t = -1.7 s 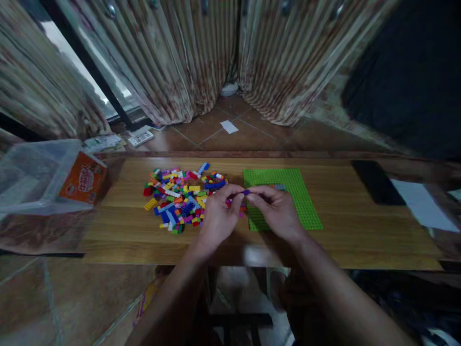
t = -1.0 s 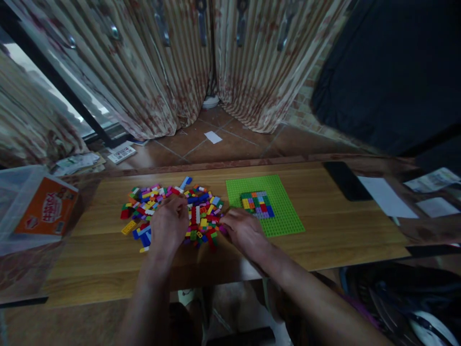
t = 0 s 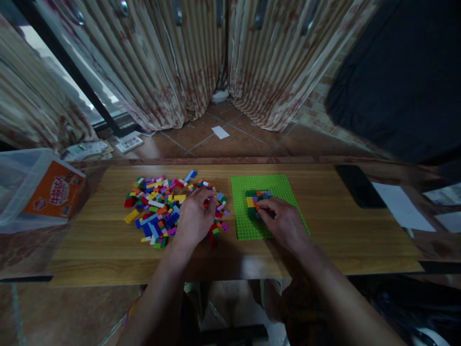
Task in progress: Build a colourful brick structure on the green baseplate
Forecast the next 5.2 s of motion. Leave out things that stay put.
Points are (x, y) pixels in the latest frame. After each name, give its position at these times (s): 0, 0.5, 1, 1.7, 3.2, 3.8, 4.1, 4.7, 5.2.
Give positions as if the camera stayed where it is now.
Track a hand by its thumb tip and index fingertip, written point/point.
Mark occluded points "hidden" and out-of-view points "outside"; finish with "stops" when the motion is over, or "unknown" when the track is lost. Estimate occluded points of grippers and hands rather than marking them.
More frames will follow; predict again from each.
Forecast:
left hand: (215, 199)/(219, 197) (195, 194)/(200, 191) (176, 190)/(182, 188) (173, 192)/(177, 189) (180, 194)/(185, 192) (63, 197)/(67, 192) (41, 204)/(56, 199) (54, 205)/(68, 201) (106, 206)/(117, 211)
right hand: (261, 209)/(255, 207) (231, 220)/(227, 221) (217, 226)/(210, 227) (218, 245)/(210, 241) (221, 230)/(214, 228) (214, 233)/(211, 234) (171, 231)/(166, 228) (180, 218)/(177, 216) (160, 212)/(159, 206)

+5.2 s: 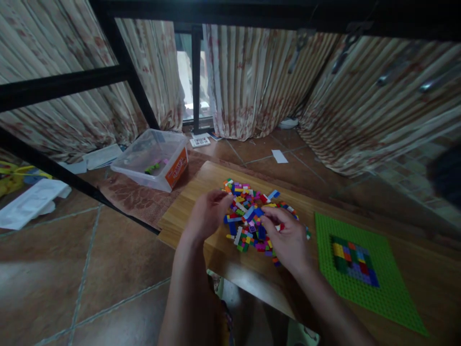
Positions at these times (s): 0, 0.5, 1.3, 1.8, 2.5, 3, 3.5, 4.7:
small purple brick: hidden hidden (266, 208) (272, 214) (286, 219) (297, 225) (303, 227) (339, 241)
small light blue brick: hidden (254, 208) (262, 201) (268, 206) (282, 212) (293, 218) (298, 220) (320, 230)
small orange brick: hidden hidden (272, 207) (279, 214) (291, 227) (313, 229) hidden hidden
left hand: (237, 197)/(235, 202) (258, 217)/(257, 223) (269, 212)/(265, 214) (279, 216)/(274, 220) (288, 223)/(284, 224) (295, 229)/(292, 230) (303, 231)/(302, 232) (321, 238)/(322, 241)
right hand: (263, 218)/(260, 211) (265, 216)/(259, 213) (270, 212)/(266, 213) (276, 217)/(273, 218) (294, 230)/(287, 229) (315, 230)/(309, 232) (332, 226)/(321, 232) (344, 238)/(333, 241)

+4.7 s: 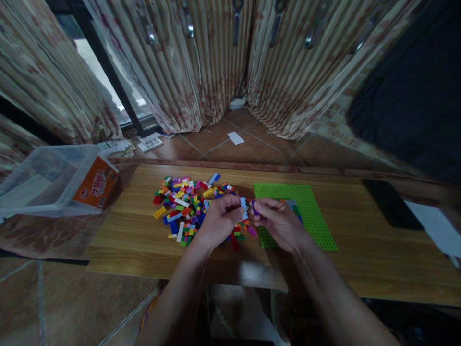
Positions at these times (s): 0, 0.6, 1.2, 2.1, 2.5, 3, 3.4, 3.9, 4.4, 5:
small purple brick: (254, 208) (248, 208) (252, 208) (254, 209) (254, 211) (254, 212) (260, 213) (258, 216) (254, 212) hidden
left hand: (244, 210)/(247, 211) (246, 205)/(250, 208) (251, 204)/(252, 207) (255, 213)/(257, 215) (254, 216)/(257, 219) (257, 216)/(258, 219) (262, 220)/(264, 222) (258, 220)/(261, 225) (254, 217)/(256, 220) (220, 209)/(222, 212)
right hand: (254, 205)/(252, 209) (249, 212)/(246, 211) (256, 210)/(245, 207) (260, 209)/(255, 200) (260, 211)/(256, 201) (260, 213)/(256, 203) (264, 210)/(262, 198) (263, 213)/(260, 201) (263, 205)/(259, 195) (254, 209)/(251, 205)

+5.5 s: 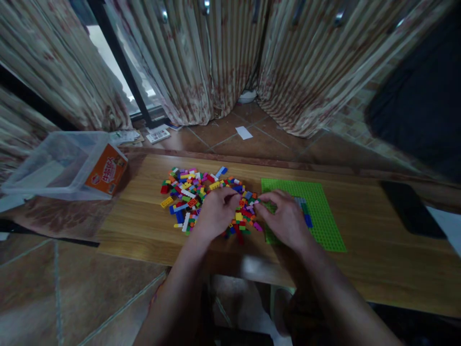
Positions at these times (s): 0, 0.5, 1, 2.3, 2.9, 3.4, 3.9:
left hand: (241, 197)/(242, 206) (264, 197)/(260, 202) (269, 197)/(265, 200) (271, 200)/(268, 197) (172, 170)/(172, 172) (134, 175)/(135, 173) (142, 174)/(145, 172)
right hand: (257, 203)/(257, 203) (261, 205)/(256, 198) (265, 200)/(263, 198) (271, 198)/(270, 198) (253, 202)/(249, 199) (209, 176)/(209, 174) (210, 180)/(212, 183)

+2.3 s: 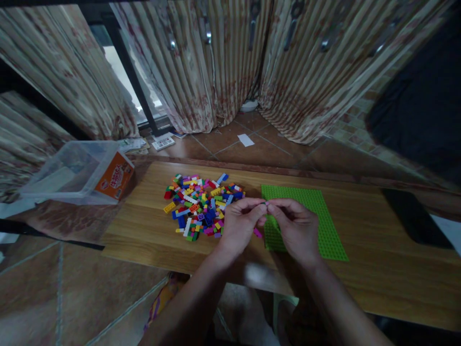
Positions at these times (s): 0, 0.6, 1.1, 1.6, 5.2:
left hand: (269, 206)/(266, 203) (175, 177)/(175, 179) (140, 181)/(141, 180) (148, 180)/(150, 179) unknown
right hand: (269, 205)/(268, 204) (252, 208)/(249, 205) (210, 182)/(210, 181) (211, 186)/(213, 190) (242, 209)/(237, 205)

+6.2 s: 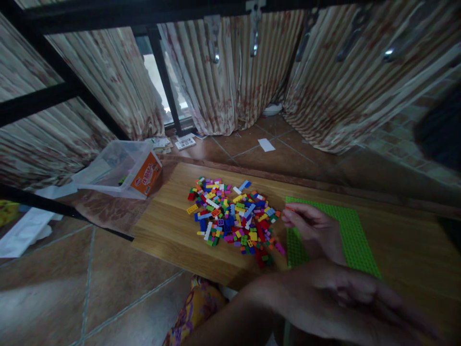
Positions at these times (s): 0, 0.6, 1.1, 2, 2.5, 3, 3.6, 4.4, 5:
small orange brick: hidden (313, 229) (309, 230) (287, 231) (276, 232) (258, 224) (258, 224) hidden hidden
right hand: (286, 210)/(286, 206) (314, 237)/(309, 225) (317, 245)/(311, 234) (302, 241)/(299, 235) (280, 237)/(276, 232) (264, 225)/(260, 223) (264, 225)/(260, 224) (273, 221)/(270, 223) (272, 220)/(272, 231)

